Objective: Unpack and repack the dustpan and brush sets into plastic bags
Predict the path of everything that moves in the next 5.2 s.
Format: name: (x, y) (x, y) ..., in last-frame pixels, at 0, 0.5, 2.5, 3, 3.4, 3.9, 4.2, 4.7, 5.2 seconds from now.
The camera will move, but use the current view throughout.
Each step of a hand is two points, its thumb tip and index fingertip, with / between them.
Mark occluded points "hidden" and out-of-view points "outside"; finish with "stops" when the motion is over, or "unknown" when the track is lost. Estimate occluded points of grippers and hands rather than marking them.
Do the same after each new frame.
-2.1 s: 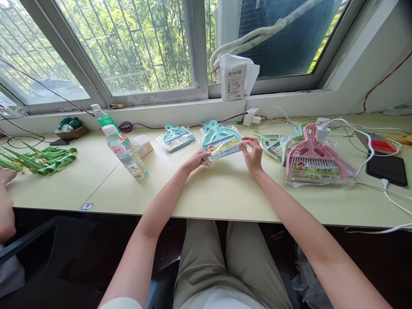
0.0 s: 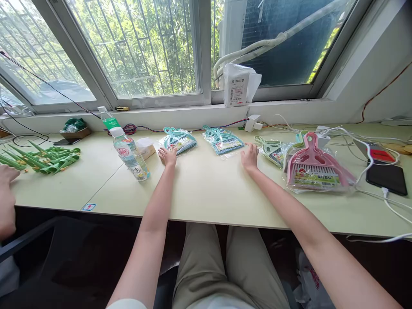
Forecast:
teal dustpan: (223, 140) (223, 140) (212, 156) (223, 149) (215, 155) (223, 164) (225, 171) (208, 162) (209, 163)
teal hand brush: (224, 141) (224, 141) (212, 155) (223, 149) (215, 154) (224, 161) (233, 163) (248, 166) (248, 160)
printed paper label: (229, 145) (229, 145) (226, 161) (236, 158) (252, 165) (246, 189) stops
clear plastic bag: (225, 142) (225, 142) (180, 140) (187, 147) stops
left hand: (175, 149)/(161, 148) (205, 154)/(209, 151) (172, 141)/(174, 139) (210, 149)/(212, 150) (206, 147)/(206, 155) (218, 151)/(217, 159) (221, 154)/(225, 160) (196, 153)/(196, 154) (197, 153)/(196, 156)
right hand: (243, 152)/(244, 145) (242, 148)/(242, 147) (225, 155)/(229, 153) (234, 154)/(237, 153) (254, 153)/(247, 155) (230, 152)/(228, 153) (241, 148)/(237, 157) (253, 155)/(252, 154) (253, 148)/(253, 149)

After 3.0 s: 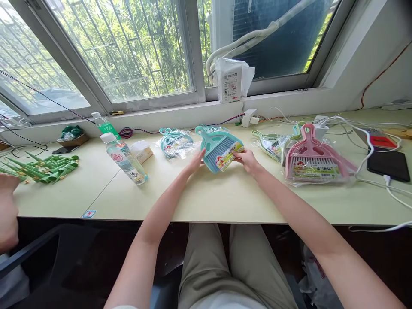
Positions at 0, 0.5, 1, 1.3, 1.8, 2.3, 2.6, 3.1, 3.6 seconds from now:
teal dustpan: (219, 147) (211, 153) (220, 162) (221, 169) (204, 161) (206, 161) (206, 166) (222, 172) (221, 171)
teal hand brush: (218, 147) (212, 152) (220, 159) (229, 160) (245, 161) (245, 156) (220, 163) (221, 170) (221, 169)
printed paper label: (230, 155) (247, 161) (238, 188) stops
left hand: (205, 148)/(207, 148) (201, 146)/(202, 154) (213, 149)/(213, 157) (216, 151)/(221, 157) (192, 153)/(192, 153) (193, 152)/(192, 155) (206, 150)/(208, 152) (217, 158)/(218, 160) (218, 161)/(218, 161)
right hand: (230, 151)/(233, 150) (250, 148)/(243, 151) (225, 150)/(223, 151) (236, 144)/(233, 154) (249, 151)/(248, 150) (249, 144)/(249, 144) (227, 150)/(227, 150) (220, 159)/(221, 160) (220, 155)/(221, 158)

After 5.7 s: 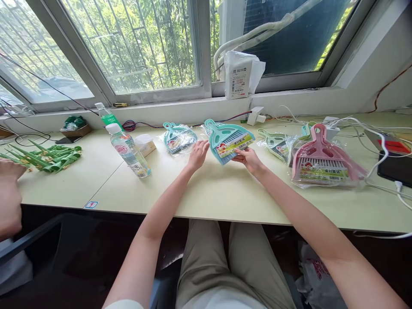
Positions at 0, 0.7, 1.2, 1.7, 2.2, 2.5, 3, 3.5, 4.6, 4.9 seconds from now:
teal dustpan: (228, 140) (223, 154) (228, 148) (226, 141) (233, 133) (225, 139) (228, 136) (235, 135) (225, 139) (218, 152)
teal hand brush: (227, 139) (223, 152) (228, 146) (226, 140) (233, 132) (225, 138) (229, 136) (235, 135) (225, 139) (219, 151)
printed paper label: (234, 144) (233, 152) (235, 149) (231, 147) (239, 140) (232, 144) (237, 143) (244, 142) (236, 143) (228, 150)
clear plastic bag: (183, 142) (185, 139) (191, 137) (215, 124) (230, 119) (221, 125) (227, 130) (235, 134) (224, 140) (218, 151)
left hand: (209, 144)/(210, 141) (191, 152)/(192, 143) (194, 144)/(195, 144) (205, 138)/(195, 128) (216, 143)/(226, 146) (205, 135)/(212, 134) (218, 143)/(218, 137) (234, 160)/(234, 165) (226, 159)/(236, 147) (222, 156)/(229, 144)
right hand: (234, 150)/(234, 147) (235, 157)/(233, 154) (235, 153)/(235, 150) (229, 150)/(231, 149) (236, 144)/(237, 144) (229, 149)/(231, 149) (230, 148)/(233, 148) (236, 146)/(239, 146) (227, 152)/(229, 150) (221, 158)/(224, 156)

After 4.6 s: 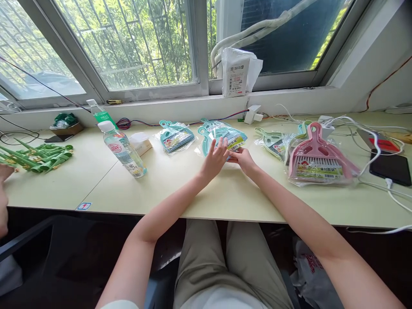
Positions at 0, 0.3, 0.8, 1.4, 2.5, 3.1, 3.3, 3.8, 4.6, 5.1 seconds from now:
teal dustpan: (222, 137) (215, 151) (212, 153) (219, 142) (222, 136) (220, 145) (223, 143) (223, 140) (227, 138) (218, 139)
teal hand brush: (223, 137) (216, 149) (214, 151) (220, 142) (222, 136) (220, 144) (223, 142) (223, 140) (227, 138) (218, 139)
printed paper label: (234, 142) (226, 149) (224, 151) (228, 146) (225, 142) (223, 148) (227, 149) (225, 149) (227, 147) (218, 148)
clear plastic bag: (222, 138) (216, 150) (214, 152) (219, 143) (223, 137) (221, 147) (224, 145) (224, 142) (226, 140) (219, 141)
left hand: (224, 157)/(233, 146) (220, 155)/(226, 143) (220, 155)/(226, 140) (221, 155)/(226, 144) (217, 150)/(216, 145) (212, 155)/(211, 152) (217, 156)/(214, 154) (217, 154)/(215, 148) (210, 148)/(212, 142) (201, 142)/(201, 133)
right hand: (224, 151)/(227, 149) (218, 156)/(221, 154) (217, 158)/(220, 157) (222, 153)/(224, 151) (232, 140)/(227, 147) (236, 146)/(235, 148) (238, 144)/(238, 145) (237, 146)/(240, 137) (239, 146)/(244, 138) (233, 147)/(235, 142)

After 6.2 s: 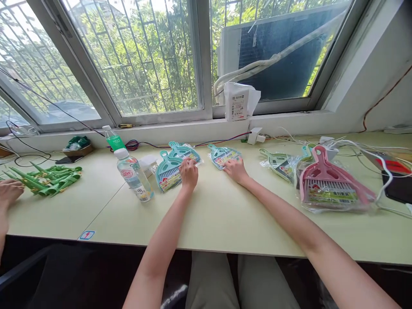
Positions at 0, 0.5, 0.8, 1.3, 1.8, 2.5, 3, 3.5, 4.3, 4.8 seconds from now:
teal dustpan: (171, 170) (182, 185) stops
teal hand brush: (171, 170) (181, 184) stops
printed paper label: (174, 179) (183, 191) stops
clear plastic bag: (172, 173) (183, 187) stops
teal dustpan: (223, 156) (232, 176) (227, 165) (234, 168) (238, 167) (222, 175) (225, 186) (219, 178) (220, 182) (221, 182)
teal hand brush: (223, 156) (232, 175) (227, 164) (234, 167) (239, 166) (222, 173) (223, 181) (251, 173) (254, 180) (256, 180)
printed paper label: (228, 160) (234, 183) (233, 173) (242, 174) (248, 174) (246, 179) (268, 166) stops
clear plastic bag: (225, 158) (233, 178) (228, 168) (233, 169) (203, 165) (163, 160) stops
left hand: (194, 167)/(198, 164) (218, 171)/(221, 175) (213, 169)/(216, 165) (214, 164)/(219, 169) unknown
right hand: (224, 168)/(223, 168) (225, 191)/(222, 189) (233, 176)/(235, 183) (241, 172)/(245, 169) (246, 172)/(250, 167) (244, 177)/(241, 177) (226, 166)/(227, 166) (247, 159)/(242, 166) (257, 168)/(248, 163) (262, 167)/(255, 167)

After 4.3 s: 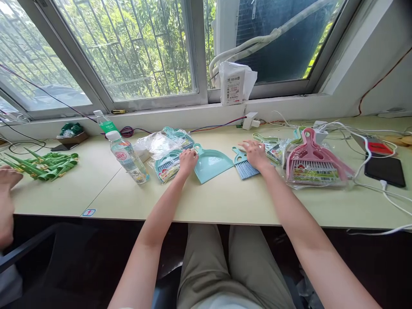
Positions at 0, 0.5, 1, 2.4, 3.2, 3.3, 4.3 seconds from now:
teal dustpan: (212, 164) (212, 164) (212, 163) (225, 172) (212, 149) (212, 148) (209, 148)
teal hand brush: (244, 162) (246, 163) (248, 169) (225, 168) (211, 147) (211, 147) (208, 146)
printed paper label: (253, 145) (253, 145) (253, 145) (253, 145) (234, 163) stops
left hand: (197, 155)/(198, 159) (198, 156)/(198, 159) (198, 155)/(198, 159) (222, 162)/(221, 163) (202, 146)/(203, 148) (202, 147)/(202, 148) (198, 145)/(199, 149)
right hand: (248, 151)/(240, 146) (252, 150)/(246, 150) (248, 156)/(247, 158) (223, 150)/(225, 154) (236, 154)/(239, 149) (234, 156)/(237, 150) (229, 164)/(229, 161)

